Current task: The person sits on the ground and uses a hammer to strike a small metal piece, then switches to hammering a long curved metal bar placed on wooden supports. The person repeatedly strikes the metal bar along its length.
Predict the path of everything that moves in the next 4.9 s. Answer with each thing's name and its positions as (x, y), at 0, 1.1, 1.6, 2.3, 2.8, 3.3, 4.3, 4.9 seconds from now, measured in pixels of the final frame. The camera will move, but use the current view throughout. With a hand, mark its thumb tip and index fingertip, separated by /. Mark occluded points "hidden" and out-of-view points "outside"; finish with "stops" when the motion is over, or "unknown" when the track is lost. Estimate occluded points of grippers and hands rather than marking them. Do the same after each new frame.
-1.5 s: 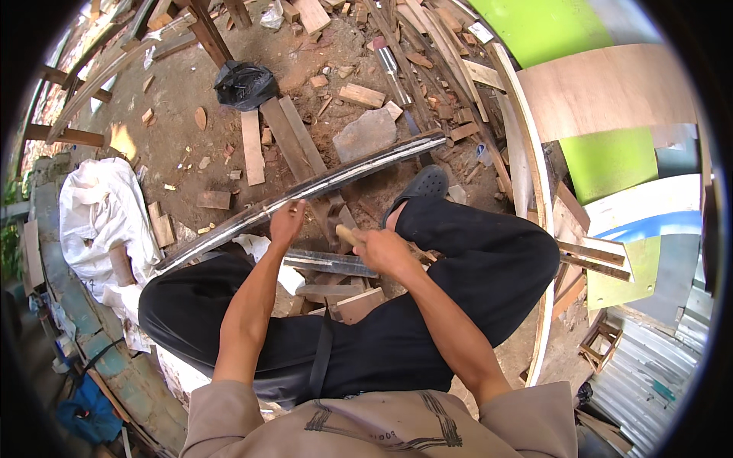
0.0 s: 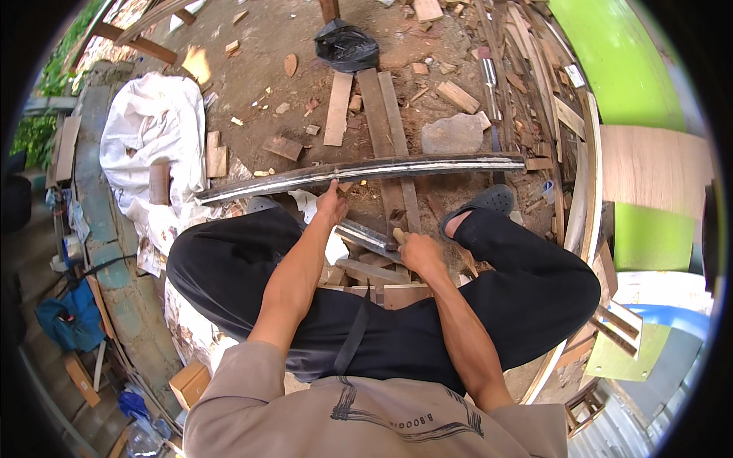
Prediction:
long wooden bar with shiny metal strip: (357, 173) (329, 171) (246, 128) outside (426, 48) (363, 155) (352, 170) (351, 170)
claw hammer with wooden handle: (400, 237) (398, 236) (392, 229) (405, 220) (421, 218) (420, 230) (397, 200) (420, 186)
left hand: (335, 181)/(334, 191) (264, 175)/(291, 183) (162, 135)/(189, 107) unknown
right hand: (402, 248)/(406, 243) (402, 247)/(406, 235) (400, 244)/(401, 222) (411, 235)/(412, 215) (425, 235)/(428, 216) (426, 247)/(429, 230) (406, 203)/(407, 204) (430, 179)/(431, 194)

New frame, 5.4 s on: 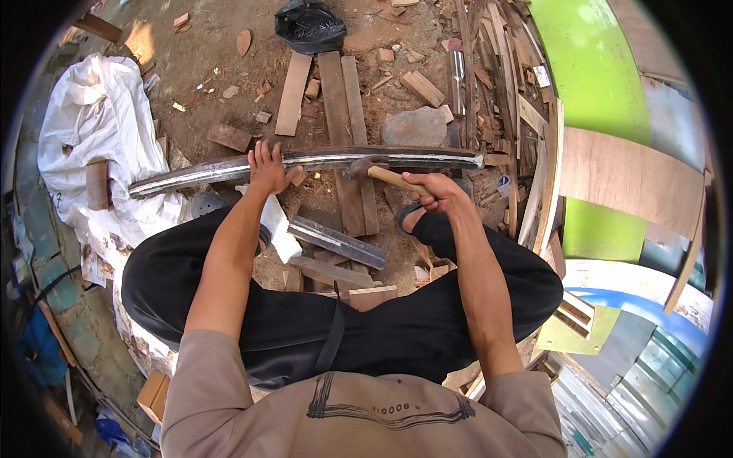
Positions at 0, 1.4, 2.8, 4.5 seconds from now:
long wooden bar with shiny metal strip: (306, 160) (306, 160) (294, 183) (290, 188)
claw hammer with wooden handle: (392, 179) (344, 197) (345, 237) (374, 202)
left hand: (299, 169)/(274, 143) (300, 176)/(278, 141) (319, 196)/(317, 198) (296, 202)/(283, 179)
right hand: (405, 173)/(406, 186) (354, 197)/(354, 193) (354, 249)/(351, 229) (390, 203)/(384, 198)

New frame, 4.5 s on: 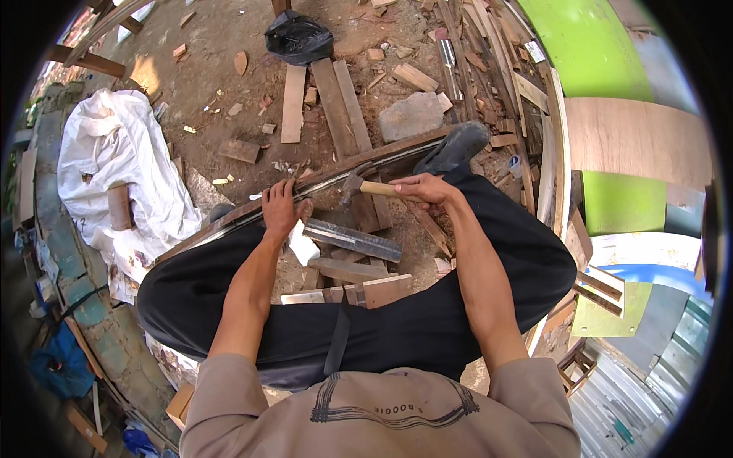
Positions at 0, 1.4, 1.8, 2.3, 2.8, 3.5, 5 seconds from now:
long wooden bar with shiny metal strip: (300, 187) (313, 175) (319, 171) (325, 171) (311, 165) (302, 163) (302, 161)
claw hammer with wooden handle: (380, 189) (351, 227) (357, 227) (411, 193) (425, 185) (408, 164) (408, 166)
left hand: (308, 200)/(292, 179) (340, 177)/(327, 189) (344, 188)/(325, 196) (315, 191)/(303, 160) (278, 188)/(289, 156) (293, 185)/(273, 149) (295, 194)/(270, 151)
right hand: (396, 188)/(391, 185) (362, 241)/(362, 225) (369, 243)/(367, 227) (416, 194)/(415, 194) (438, 185)/(433, 185) (421, 158)/(421, 169) (415, 165)/(413, 166)

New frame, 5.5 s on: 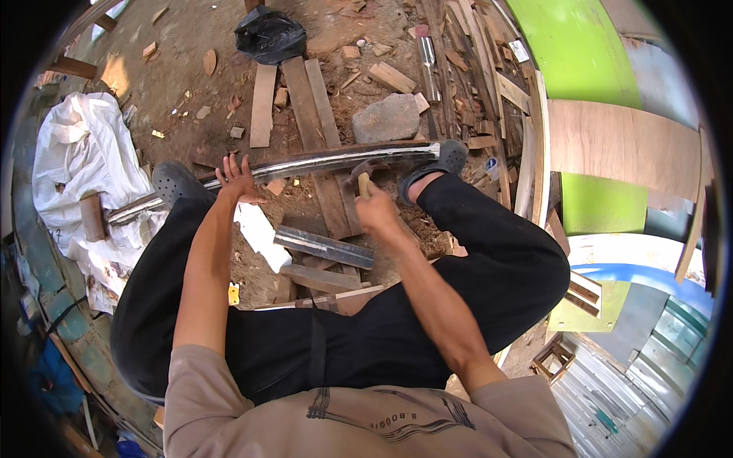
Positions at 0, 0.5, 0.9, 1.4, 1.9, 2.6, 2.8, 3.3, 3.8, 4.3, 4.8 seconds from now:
long wooden bar with shiny metal strip: (273, 169) (270, 164) (270, 164) (270, 164) (270, 164) (266, 169) (263, 167) (257, 170) stops
claw hammer with wooden handle: (364, 185) (327, 217) (318, 233) (319, 225) (346, 200) (390, 161) (348, 164) (316, 243) (304, 259) (314, 247) (315, 237)
left hand: (266, 204)/(242, 157) (290, 179)/(283, 186) (285, 195)/(289, 203) (290, 188)/(289, 191) (272, 184)/(264, 185) (285, 185)/(271, 162) (278, 185)/(270, 164) (299, 202)/(297, 209) (283, 221)/(281, 225) (298, 208)/(297, 215) (295, 205)/(304, 216)
right hand: (357, 197)/(367, 181) (335, 240)/(336, 213) (336, 259)/(314, 223) (333, 244)/(315, 220) (352, 204)/(352, 200) (398, 152)/(399, 161) (331, 176)/(342, 164) (328, 259)/(325, 244) (323, 267)/(321, 262) (328, 258)/(327, 252) (322, 244)/(319, 236)

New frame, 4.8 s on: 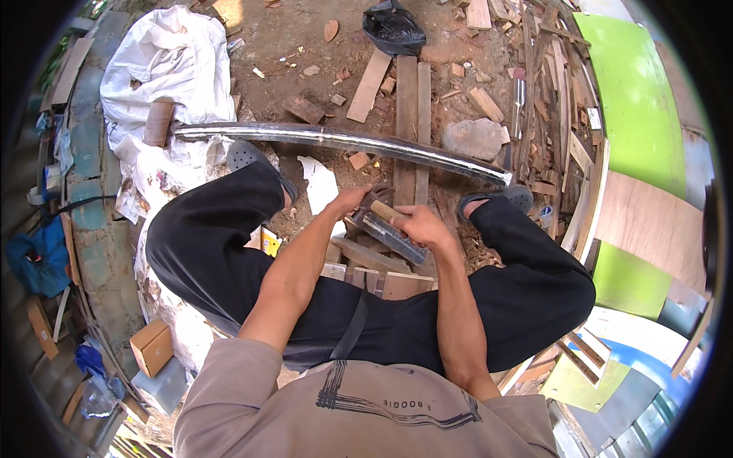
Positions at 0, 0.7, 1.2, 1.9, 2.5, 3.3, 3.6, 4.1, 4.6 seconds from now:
claw hammer with wooden handle: (388, 214) (380, 214) (398, 201) (343, 161) (354, 158) (325, 154) (339, 195) (363, 221) (366, 221)
left hand: (371, 184)/(373, 198) (366, 187)/(359, 196) (351, 144)/(352, 155) (300, 127)/(268, 125) (306, 128)/(271, 128) (307, 128)/(276, 128) (301, 134)/(270, 129) (347, 194)/(341, 198) (333, 150)/(329, 156)
right hand: (394, 222)/(390, 216) (385, 225)/(393, 223) (397, 218)/(402, 219) (349, 169)/(367, 171) (359, 165)/(379, 169) (311, 166)/(334, 148) (348, 214)/(350, 189) (377, 234)/(373, 213) (378, 230)/(377, 221)

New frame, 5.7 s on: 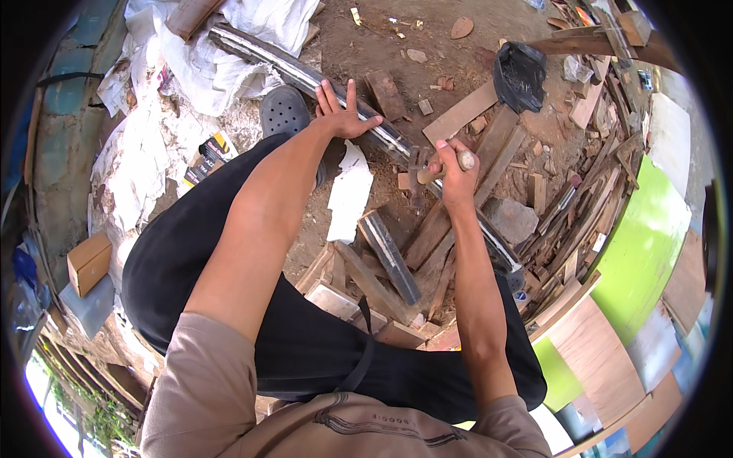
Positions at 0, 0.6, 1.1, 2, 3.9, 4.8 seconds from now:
long wooden bar with shiny metal strip: (387, 134) (386, 135) (386, 134) (386, 138) (384, 141) (406, 155)
claw hammer with wooden handle: (435, 171) (404, 97) (428, 160) (425, 159) (414, 182) (454, 305)
left hand: (383, 122)/(350, 82) (382, 116)/(350, 84) (380, 118)/(347, 84) (377, 118)/(340, 85) (375, 121)/(341, 87) (390, 143)/(388, 109)
right hand: (440, 142)/(442, 161) (385, 67)/(389, 82) (434, 173)/(437, 160) (423, 153)/(413, 155) (405, 195)/(407, 198) (441, 318)/(444, 321)

